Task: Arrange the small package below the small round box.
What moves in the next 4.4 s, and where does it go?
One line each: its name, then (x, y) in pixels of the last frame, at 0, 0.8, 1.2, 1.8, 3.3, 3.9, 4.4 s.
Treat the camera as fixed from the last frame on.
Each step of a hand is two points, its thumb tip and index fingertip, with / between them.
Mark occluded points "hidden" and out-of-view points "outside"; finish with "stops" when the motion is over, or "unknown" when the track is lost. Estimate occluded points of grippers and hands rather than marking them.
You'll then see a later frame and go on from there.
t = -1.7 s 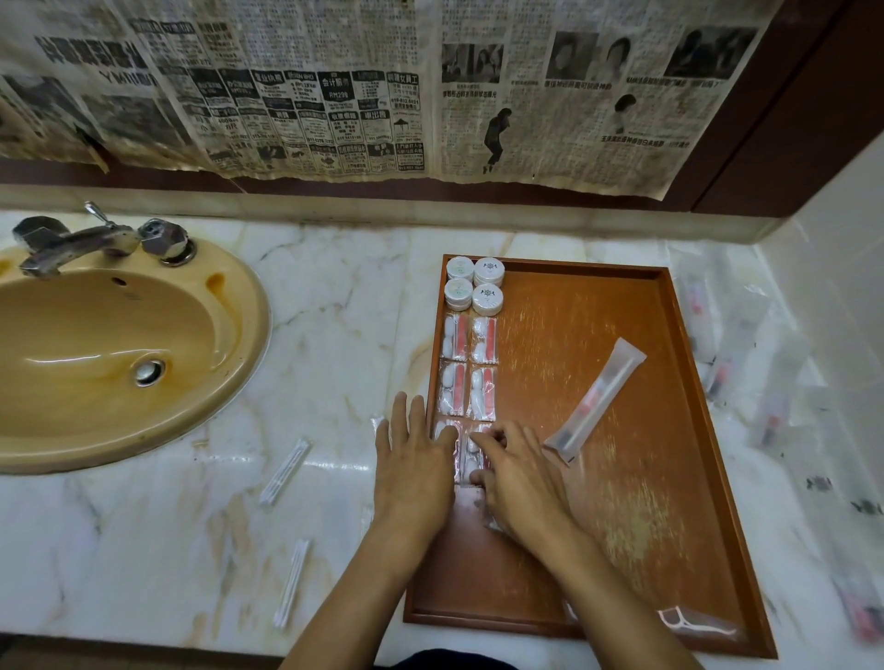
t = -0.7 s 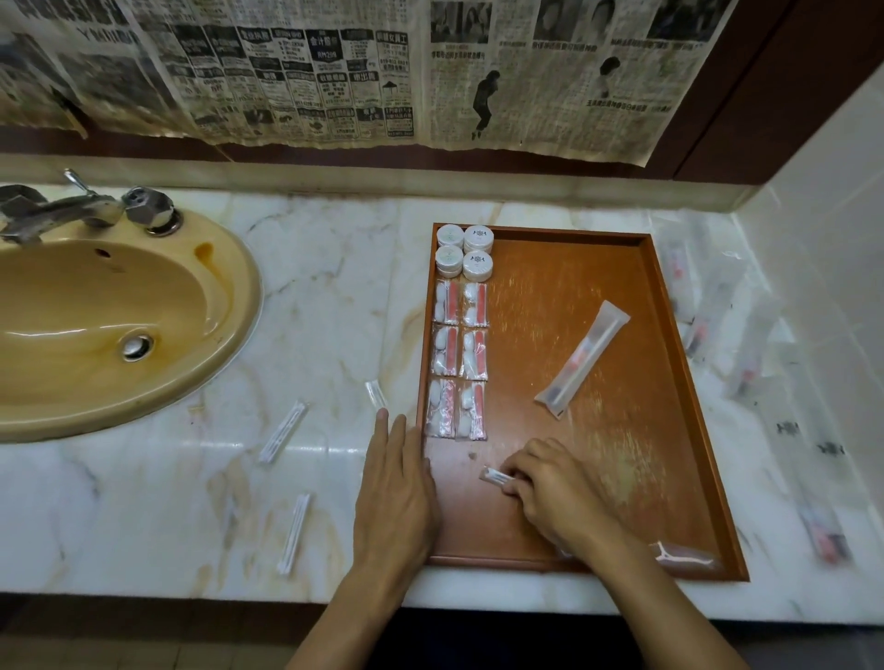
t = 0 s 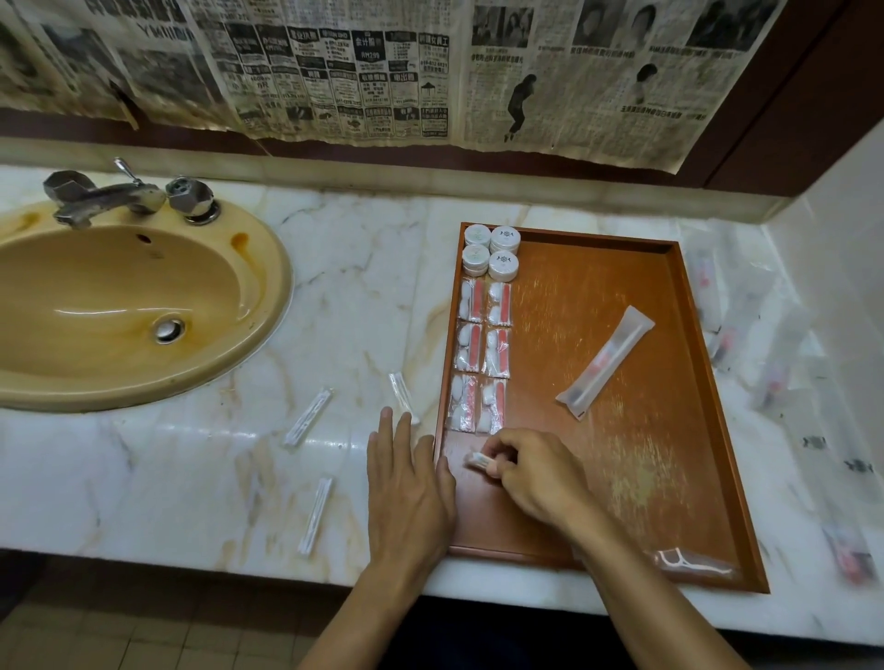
small cotton swab packet: (307, 417) (307, 417) (307, 417) (307, 417) (312, 409) (311, 400) (361, 404)
small cotton swab packet: (403, 397) (403, 397) (403, 397) (403, 397) (397, 384) (423, 395) (446, 404)
left hand: (436, 461)/(427, 445) (435, 460)/(427, 448) (434, 459)/(428, 447) (435, 459)/(428, 445) (284, 420)/(287, 429) (306, 406)/(304, 415) (363, 410)/(368, 403)
right hand: (495, 453)/(482, 452) (483, 453)/(480, 455) (481, 456)/(476, 449) (502, 494)/(495, 486) (394, 384)/(396, 380) (400, 389)/(400, 376) (440, 387)/(430, 379)

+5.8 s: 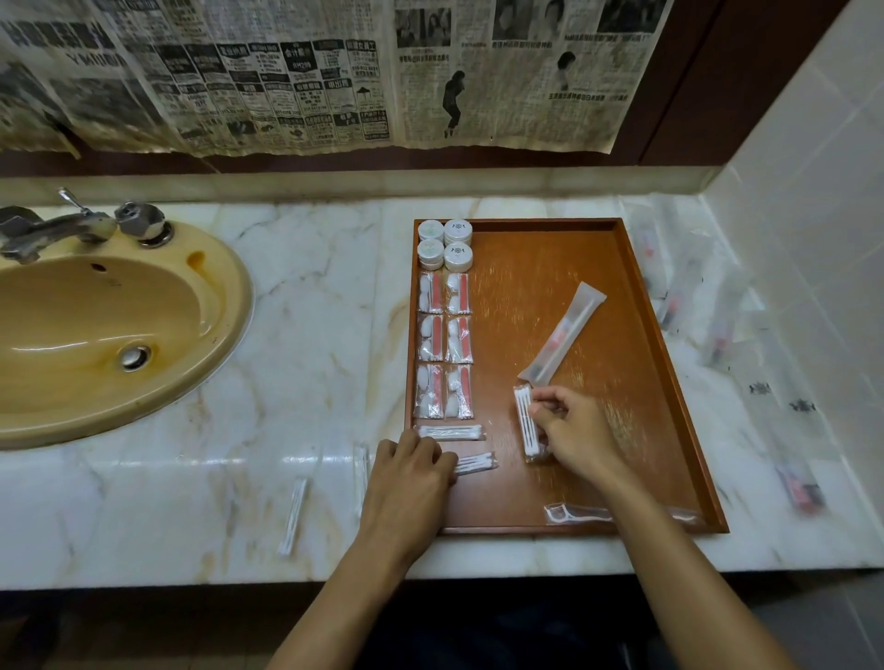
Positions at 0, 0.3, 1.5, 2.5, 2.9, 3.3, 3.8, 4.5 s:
small cotton swab packet: (467, 464) (465, 454) (446, 449) stops
small cotton swab packet: (528, 421) (526, 428) (435, 483) (427, 472) (437, 472) (448, 471) stops
small cotton swab packet: (293, 517) (293, 517) (293, 517) (293, 517) (293, 517) (292, 504) (303, 465) (472, 497)
small cotton swab packet: (360, 477) (360, 477) (360, 477) (360, 477) (360, 477) (368, 450) (377, 417) (530, 422)
left hand: (434, 490)/(437, 486) (426, 479)/(434, 476) (409, 383)/(399, 384) (408, 379)/(394, 381) (272, 437)/(259, 438) (296, 500)/(286, 498) (307, 459)/(308, 455) (442, 476)/(459, 470)
right hand: (533, 404)/(526, 395) (532, 411)/(525, 402) (454, 500)/(457, 502) (455, 491)/(442, 481) (390, 474)/(384, 462) (358, 465)/(356, 422) (369, 419)/(376, 421) (531, 406)/(524, 396)

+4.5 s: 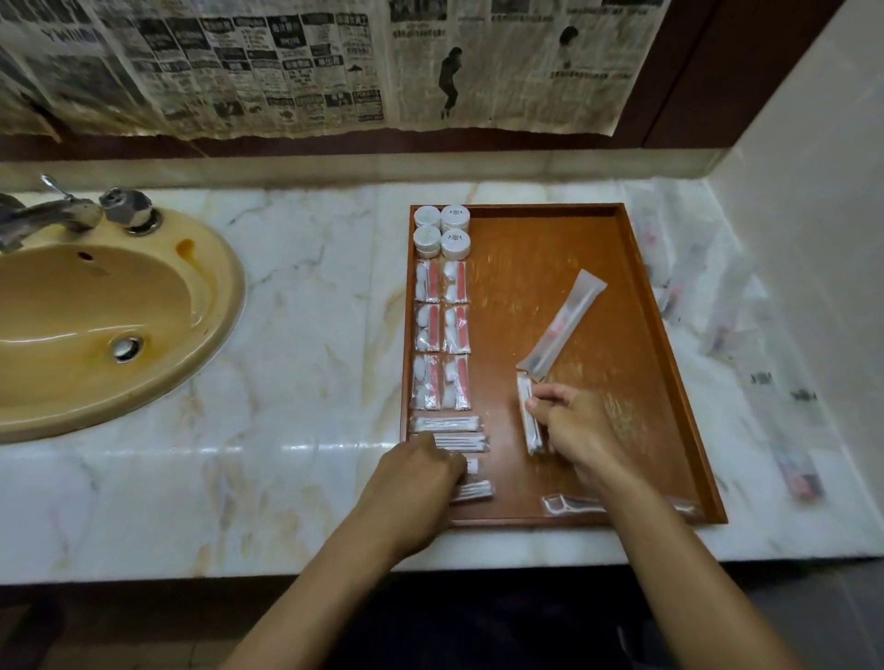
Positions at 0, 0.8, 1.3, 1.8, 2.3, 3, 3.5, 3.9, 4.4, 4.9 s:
small cotton swab packet: (470, 490) (467, 488) (466, 498) (464, 495) (464, 485) (439, 481) stops
small cotton swab packet: (529, 413) (524, 418) (517, 416) (516, 415) (516, 419) (494, 455) (429, 498) stops
left hand: (439, 469)/(456, 463) (423, 532)/(425, 521) (395, 522)/(415, 511) (407, 529)/(420, 515) (406, 513)/(416, 503) (413, 427)/(400, 428) (414, 388)/(400, 370) stops
right hand: (529, 398)/(522, 387) (523, 400)/(518, 388) (517, 399)/(514, 388) (515, 400)/(512, 391) (516, 401)/(512, 391) (481, 441)/(478, 436) (436, 485)/(430, 480) stops

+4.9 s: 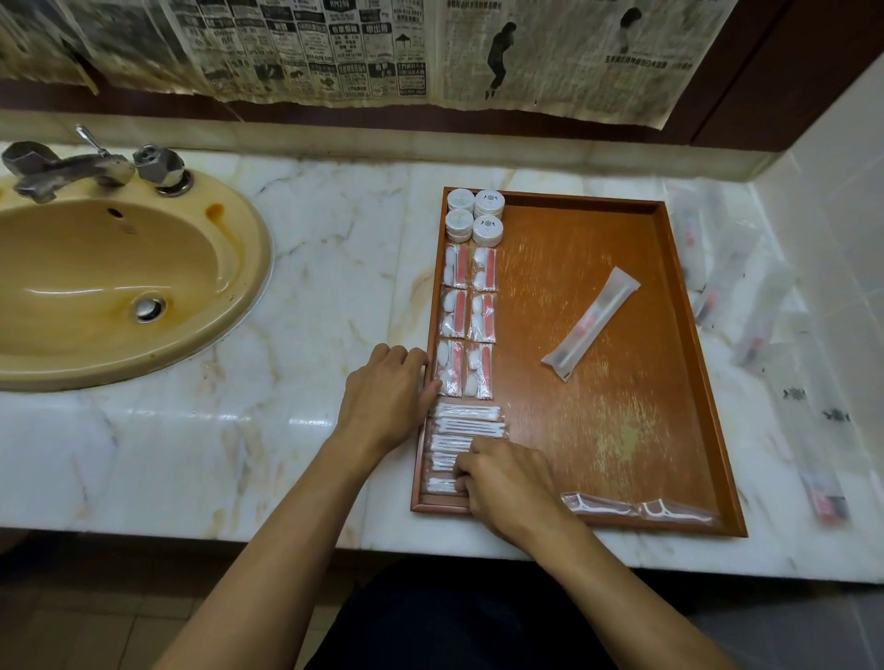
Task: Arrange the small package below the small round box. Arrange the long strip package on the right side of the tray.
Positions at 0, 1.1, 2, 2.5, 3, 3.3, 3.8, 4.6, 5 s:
small cotton swab packet: (445, 485) (465, 486) stops
long frosted toothbrush package: (591, 323) (591, 323) (626, 304) (656, 271) (658, 266) (657, 270) (658, 278) (652, 292) (650, 293)
left hand: (438, 373)/(422, 354) (483, 330)/(469, 322) (594, 325)/(582, 323) (600, 283)/(589, 243) (594, 256)/(594, 269) (600, 261)/(597, 271) (604, 282)/(609, 287) (602, 280)/(605, 288) (579, 262)/(581, 278)
right hand: (456, 466)/(448, 460) (543, 393)/(540, 392) (659, 325)/(652, 330) (717, 254)/(698, 258) (720, 247)/(694, 247) (672, 276)/(653, 266) (653, 287)/(651, 283) (659, 284)/(662, 278) (665, 292)/(667, 290)

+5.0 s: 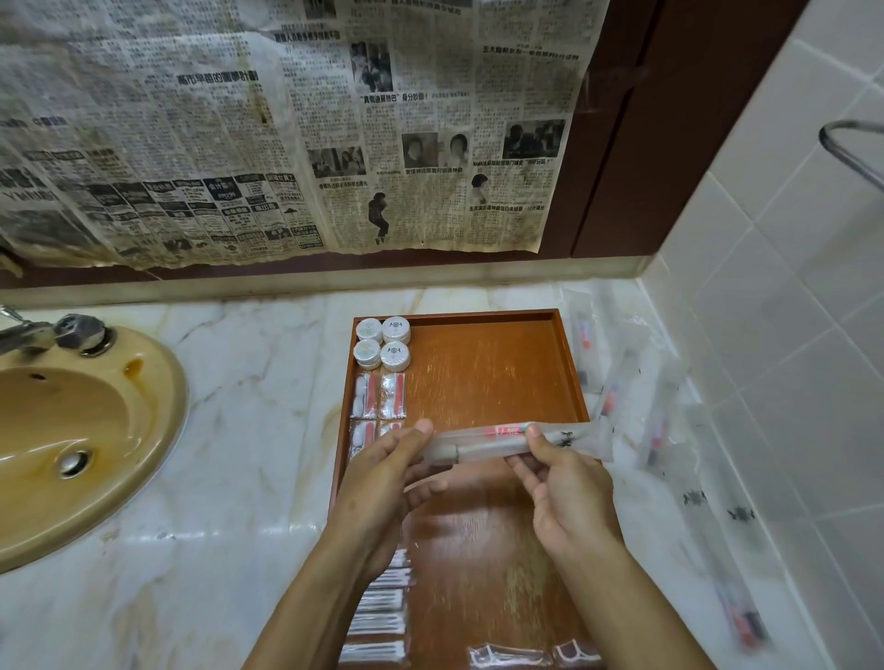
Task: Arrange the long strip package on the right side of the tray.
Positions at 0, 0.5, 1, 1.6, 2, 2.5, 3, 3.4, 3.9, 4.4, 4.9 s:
long frosted toothbrush package: (506, 441) (488, 444) (483, 434) (491, 443) (486, 448) (488, 447) (490, 449) (485, 445) (489, 408) (491, 341) (493, 332)
left hand: (430, 423)/(443, 431) (420, 440)/(427, 446) (399, 431)/(401, 437) (419, 452)/(412, 457) (419, 469)/(418, 461) (408, 435)/(411, 445) (409, 433)/(417, 443) (399, 427)/(406, 454) (411, 408)/(420, 413) (433, 342)/(438, 343) (445, 331)/(445, 337)
right hand: (526, 432)/(529, 429) (532, 437)/(534, 430) (561, 416)/(544, 416) (551, 421)/(545, 426) (536, 438)/(534, 438) (551, 436)/(546, 438) (559, 427)/(553, 433) (555, 418)/(549, 428) (575, 404)/(559, 394) (562, 331)/(554, 336) (556, 322)/(560, 325)

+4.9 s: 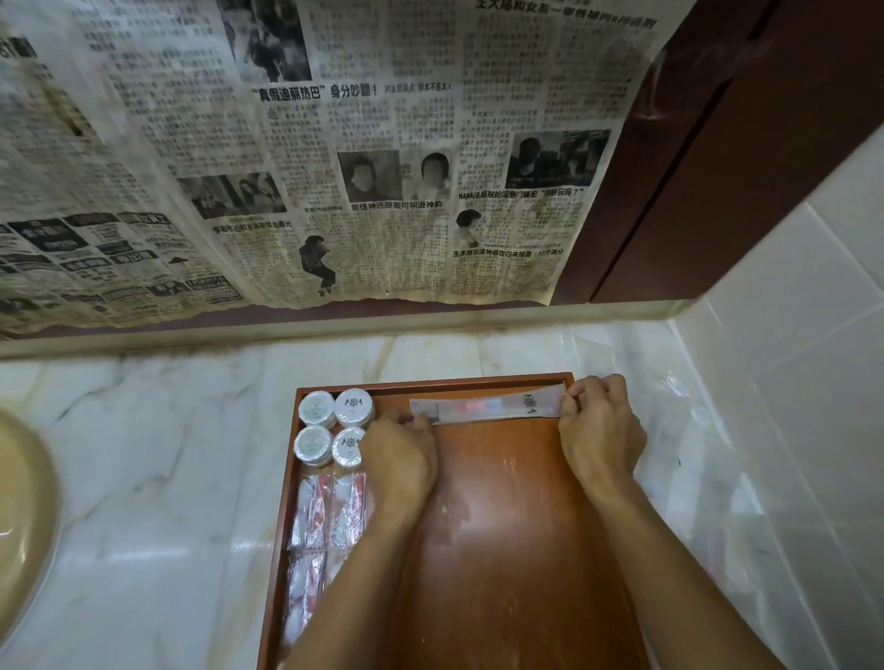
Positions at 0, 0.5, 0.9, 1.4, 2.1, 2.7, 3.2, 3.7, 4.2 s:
long frosted toothbrush package: (598, 395) (598, 395) (598, 395) (591, 372) (584, 420) (509, 510) (522, 507) (493, 502) (494, 500)
left hand: (421, 411)/(422, 414) (412, 407)/(416, 407) (422, 409)/(407, 414) (624, 422)/(618, 404) (611, 433)/(626, 439) (462, 538)/(491, 580) (422, 600)/(437, 619) (404, 577)/(402, 596) (371, 531)/(385, 549)
right hand: (570, 394)/(575, 397) (569, 390)/(573, 395) (639, 446)/(651, 440) (671, 543)/(677, 529) (695, 478)/(689, 468) (619, 514)/(613, 530) (615, 540)/(600, 535) (561, 527)/(557, 530) (578, 524)/(578, 529)

